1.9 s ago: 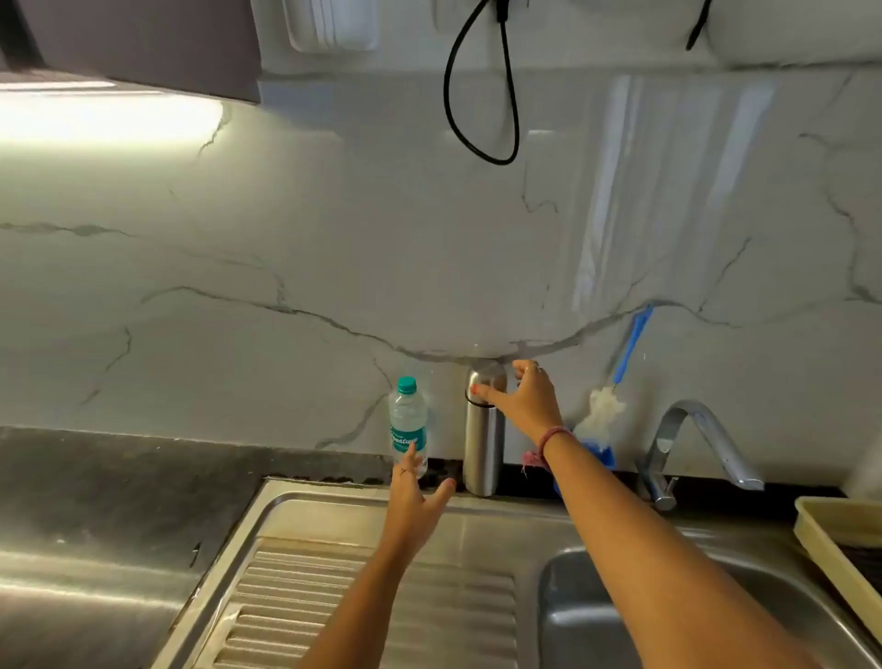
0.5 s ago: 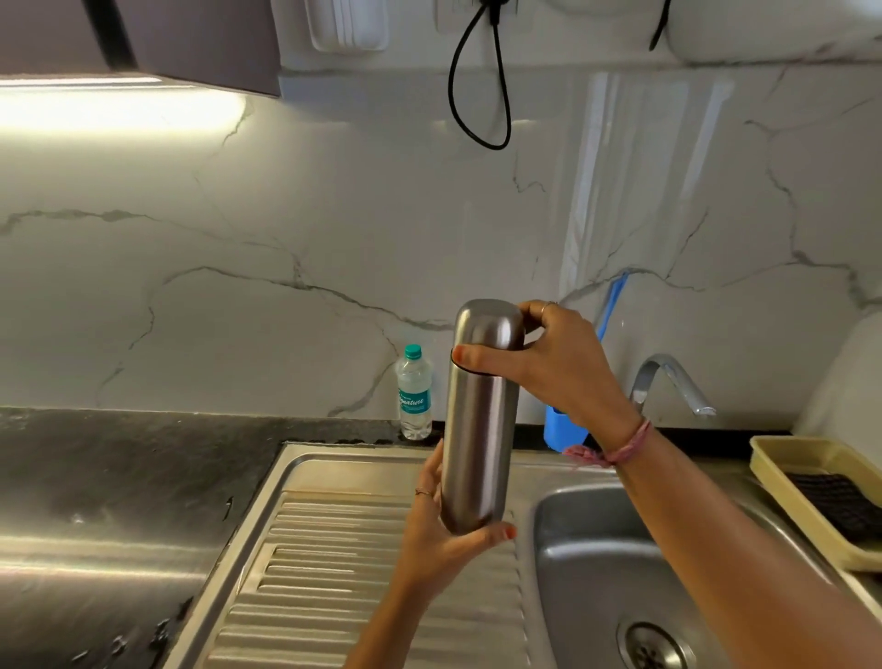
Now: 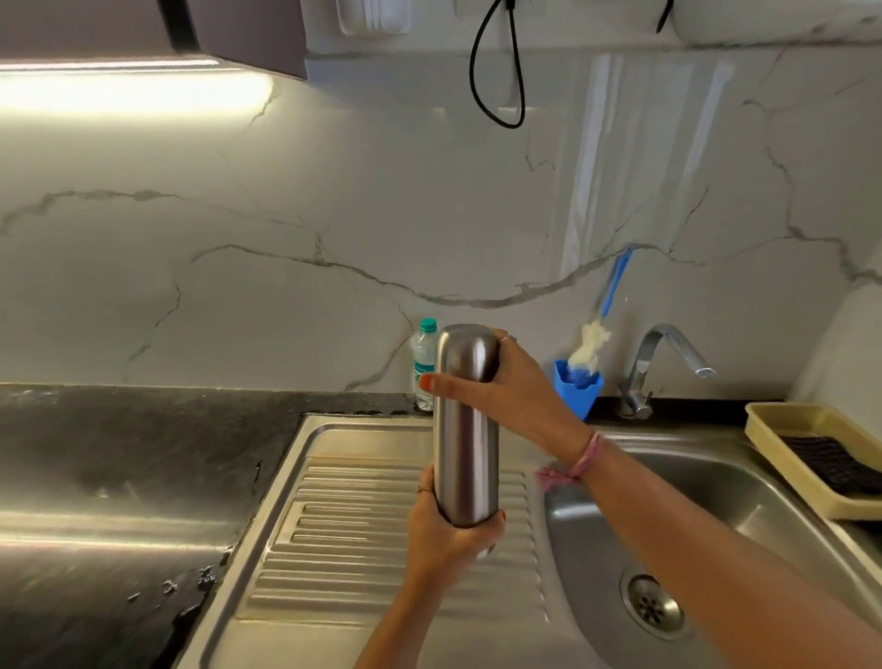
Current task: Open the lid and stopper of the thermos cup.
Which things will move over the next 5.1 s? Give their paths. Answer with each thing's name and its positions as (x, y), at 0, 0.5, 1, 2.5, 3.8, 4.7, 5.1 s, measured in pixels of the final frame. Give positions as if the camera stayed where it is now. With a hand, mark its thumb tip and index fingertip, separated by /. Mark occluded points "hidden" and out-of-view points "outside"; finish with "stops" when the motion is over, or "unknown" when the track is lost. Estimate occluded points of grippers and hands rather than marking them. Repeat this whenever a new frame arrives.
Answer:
stainless steel thermos body: (467, 462) (450, 451) (452, 457) (434, 453) (398, 486) (401, 498) (410, 483)
steel thermos lid: (467, 353) (462, 331) (445, 322) (437, 343) (488, 484) (484, 567) (484, 567)
left hand: (503, 523)/(462, 471) (482, 527)/(447, 455) (486, 537)/(458, 459) (455, 526)/(424, 463) (427, 555)/(392, 494) (430, 566)/(393, 507) (436, 552)/(396, 493)
right hand: (429, 379)/(459, 342) (433, 364)/(431, 340) (425, 360)/(392, 314) (431, 358)/(424, 331) (485, 512)/(488, 457) (453, 448)/(455, 423) (371, 398)/(405, 380)

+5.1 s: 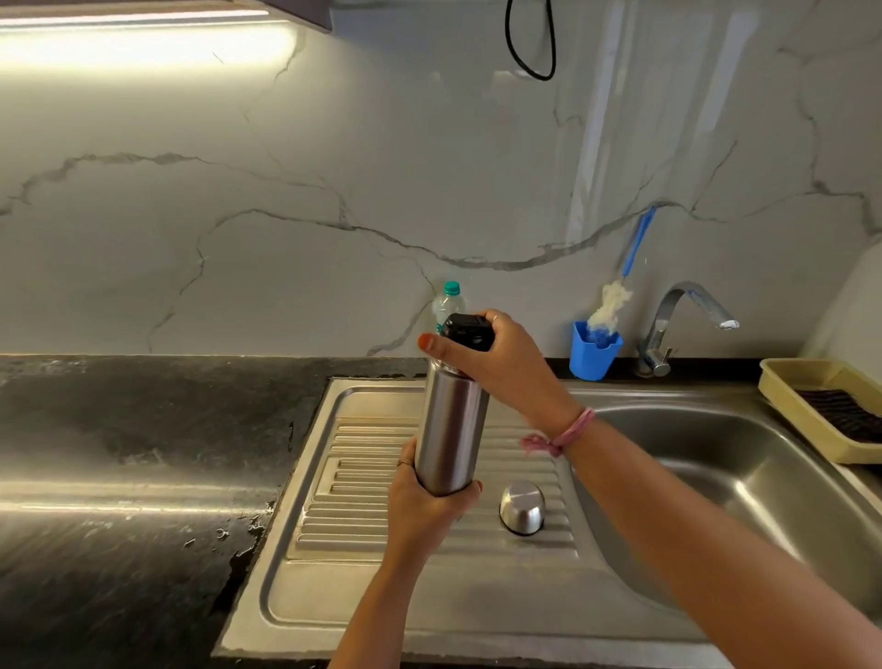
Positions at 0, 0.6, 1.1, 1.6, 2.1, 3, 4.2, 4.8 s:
stainless steel thermos body: (451, 430) (453, 421) (459, 414) (453, 406) (462, 417) (455, 416) (457, 419) (429, 423)
black thermos stopper: (467, 332) (472, 317) (472, 304) (469, 303) (482, 320) (474, 321) (481, 314) (518, 356)
left hand: (480, 490)/(439, 439) (484, 482)/(446, 430) (488, 477)/(453, 420) (479, 470)/(445, 415) (481, 482)/(451, 423) (477, 482)/(446, 430) (475, 486)/(446, 430) (459, 490)/(426, 444)
right hand: (427, 342)/(452, 328) (437, 338)/(441, 311) (442, 328)/(438, 304) (457, 321)/(444, 288) (485, 346)/(447, 322) (488, 350)/(440, 302) (486, 337)/(449, 312) (516, 356)/(513, 345)

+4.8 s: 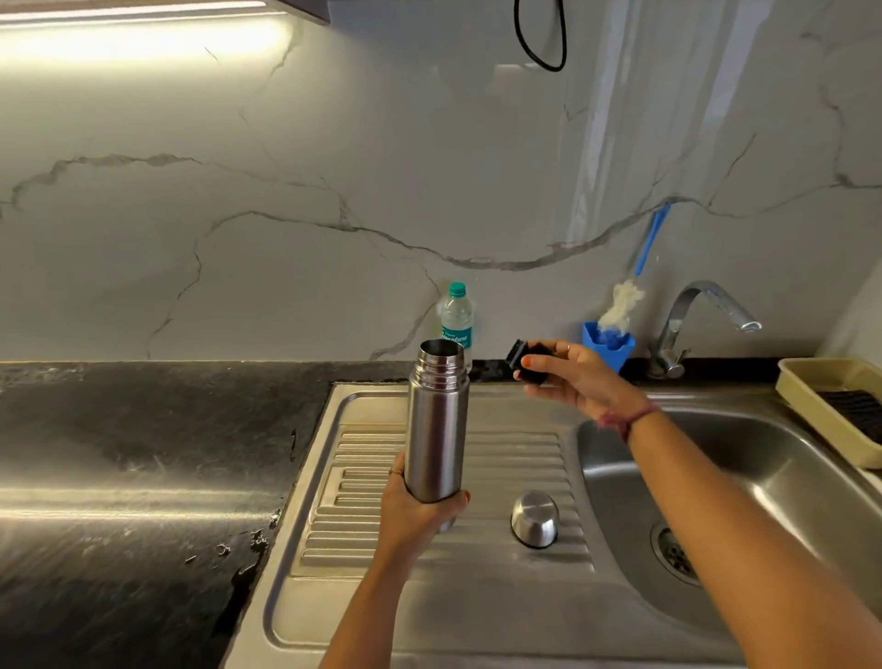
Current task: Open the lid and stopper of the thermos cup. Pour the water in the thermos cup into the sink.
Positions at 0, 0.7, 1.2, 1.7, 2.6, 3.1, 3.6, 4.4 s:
stainless steel thermos body: (437, 435) (432, 443) (436, 448) (474, 433) (792, 480) outside outside outside
black thermos stopper: (529, 363) (522, 458) stops
left hand: (470, 505)/(434, 457) (469, 511)/(429, 464) (473, 517)/(431, 467) (505, 509)/(472, 456) (726, 577)/(696, 515) (643, 553)/(640, 540) (636, 550)/(637, 537) (648, 546)/(646, 534)
right hand: (529, 364)/(524, 351) (512, 475)/(521, 452) (514, 484)/(526, 444) (498, 453)/(501, 403) (767, 504)/(777, 456) outside/(870, 457) outside/(855, 455) outside/(879, 411)

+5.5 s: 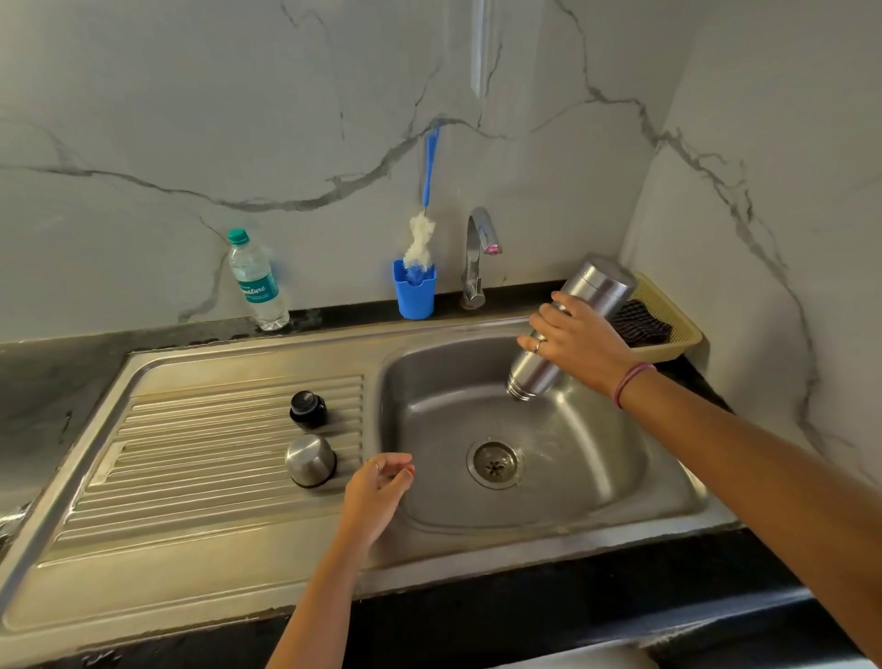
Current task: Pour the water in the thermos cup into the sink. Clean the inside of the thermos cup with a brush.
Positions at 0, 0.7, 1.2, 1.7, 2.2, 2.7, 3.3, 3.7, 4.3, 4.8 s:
stainless steel thermos body: (569, 328) (571, 328) (569, 327) (564, 334) (547, 343) (534, 358) (461, 375) (422, 359) (401, 358) (397, 366)
left hand: (410, 469)/(411, 460) (414, 459)/(416, 449) (420, 451)/(421, 441) (414, 451)/(415, 440) (401, 438)/(405, 428) (401, 417)/(404, 404) (481, 360)/(449, 342) (449, 353)/(417, 326) (426, 350)/(393, 327) (423, 361)/(390, 339)
right hand: (575, 350)/(534, 330) (577, 349)/(535, 330) (574, 351)/(532, 329) (562, 355)/(522, 332) (543, 368)/(506, 339) (530, 370)/(497, 335) (445, 399)/(454, 356) (444, 372)/(448, 360) (452, 175)/(461, 181) (420, 173)/(429, 182)

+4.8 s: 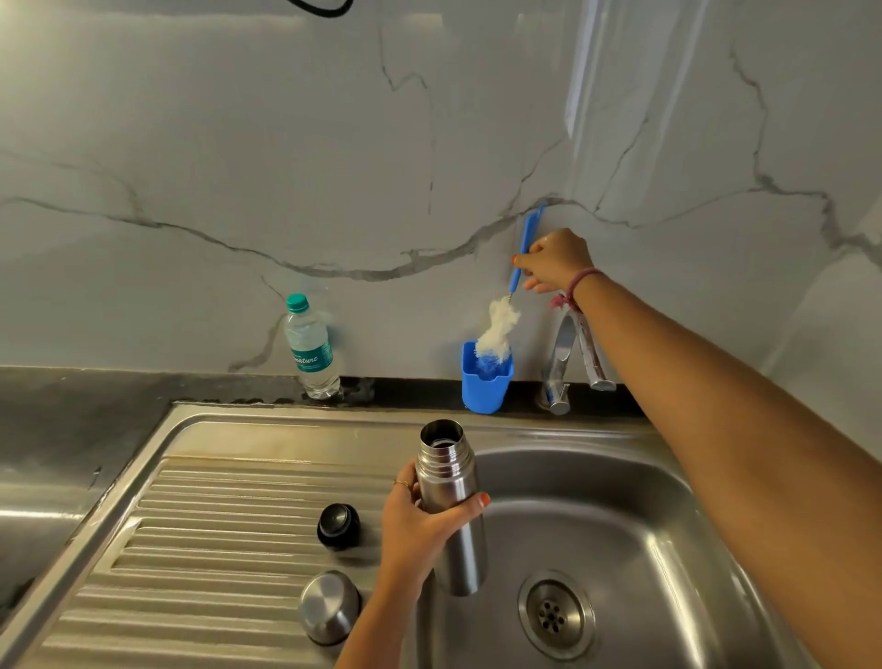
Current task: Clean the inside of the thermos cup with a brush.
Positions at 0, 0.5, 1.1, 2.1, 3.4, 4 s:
stainless steel thermos body: (452, 509) (451, 516) (453, 542) (487, 554) (554, 474) (557, 481)
blue and white bottle brush: (504, 308) (505, 278) (562, 207) (664, 533) (697, 536) (694, 539)
left hand: (487, 511)/(448, 467) (488, 521)/(447, 473) (493, 545)/(450, 490) (525, 563)/(486, 494) (590, 483)/(566, 384) (590, 488)/(559, 396)
right hand: (514, 257)/(522, 266) (517, 220)/(522, 229) (609, 87)/(602, 87) (729, 610)/(719, 538) (724, 576)/(720, 594) (720, 580)/(716, 600)

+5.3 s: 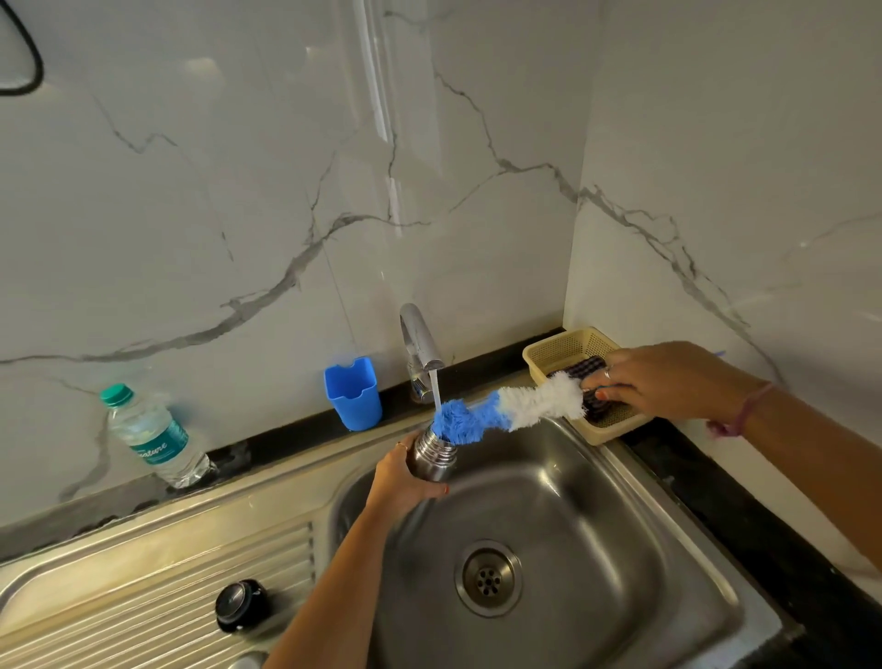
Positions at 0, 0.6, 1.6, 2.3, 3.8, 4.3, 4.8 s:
blue and white bottle brush: (551, 399) (524, 370) (499, 395) (461, 400) (480, 394) (461, 404) (456, 414)
left hand: (449, 494)/(422, 435) (444, 492)/(429, 437) (458, 477)/(437, 428) (447, 488)/(417, 429) (460, 479)/(430, 423) (448, 495)/(426, 429) (460, 478)/(430, 421)
right hand: (594, 385)/(572, 379) (569, 329)/(539, 341) (520, 382)/(532, 392) (485, 373)/(504, 377) (507, 361)/(534, 368) (488, 363)/(489, 354) (479, 388)/(497, 378)

